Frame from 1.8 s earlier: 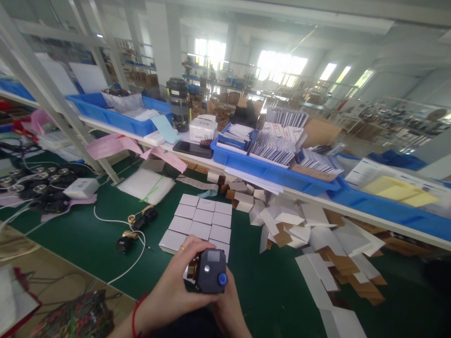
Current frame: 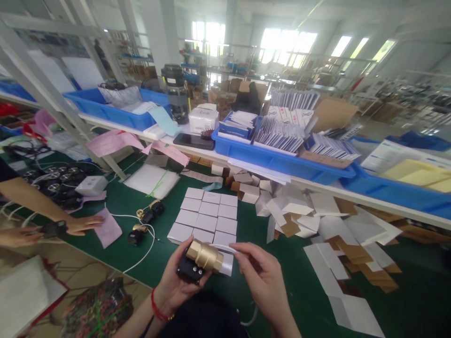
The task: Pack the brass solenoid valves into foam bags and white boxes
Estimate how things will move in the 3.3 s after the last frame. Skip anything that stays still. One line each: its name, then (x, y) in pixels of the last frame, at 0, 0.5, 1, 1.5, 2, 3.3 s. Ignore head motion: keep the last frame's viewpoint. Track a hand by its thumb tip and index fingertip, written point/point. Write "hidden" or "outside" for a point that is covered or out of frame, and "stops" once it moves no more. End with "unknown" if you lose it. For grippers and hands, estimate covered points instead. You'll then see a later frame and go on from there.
brass solenoid valve with black housing and white cable: (199, 260) (190, 284) (195, 248) (184, 251) (163, 237) (132, 215)
left hand: (197, 237)/(208, 248) (184, 246)/(202, 268) (191, 231)/(198, 241) (182, 232)/(185, 237) (158, 219)/(163, 231) (129, 203)/(141, 217)
right hand: (237, 254)/(229, 253) (235, 284)/(226, 287) (210, 267)/(206, 279) (199, 245)/(202, 259) (181, 238)/(177, 247) (125, 209)/(138, 227)

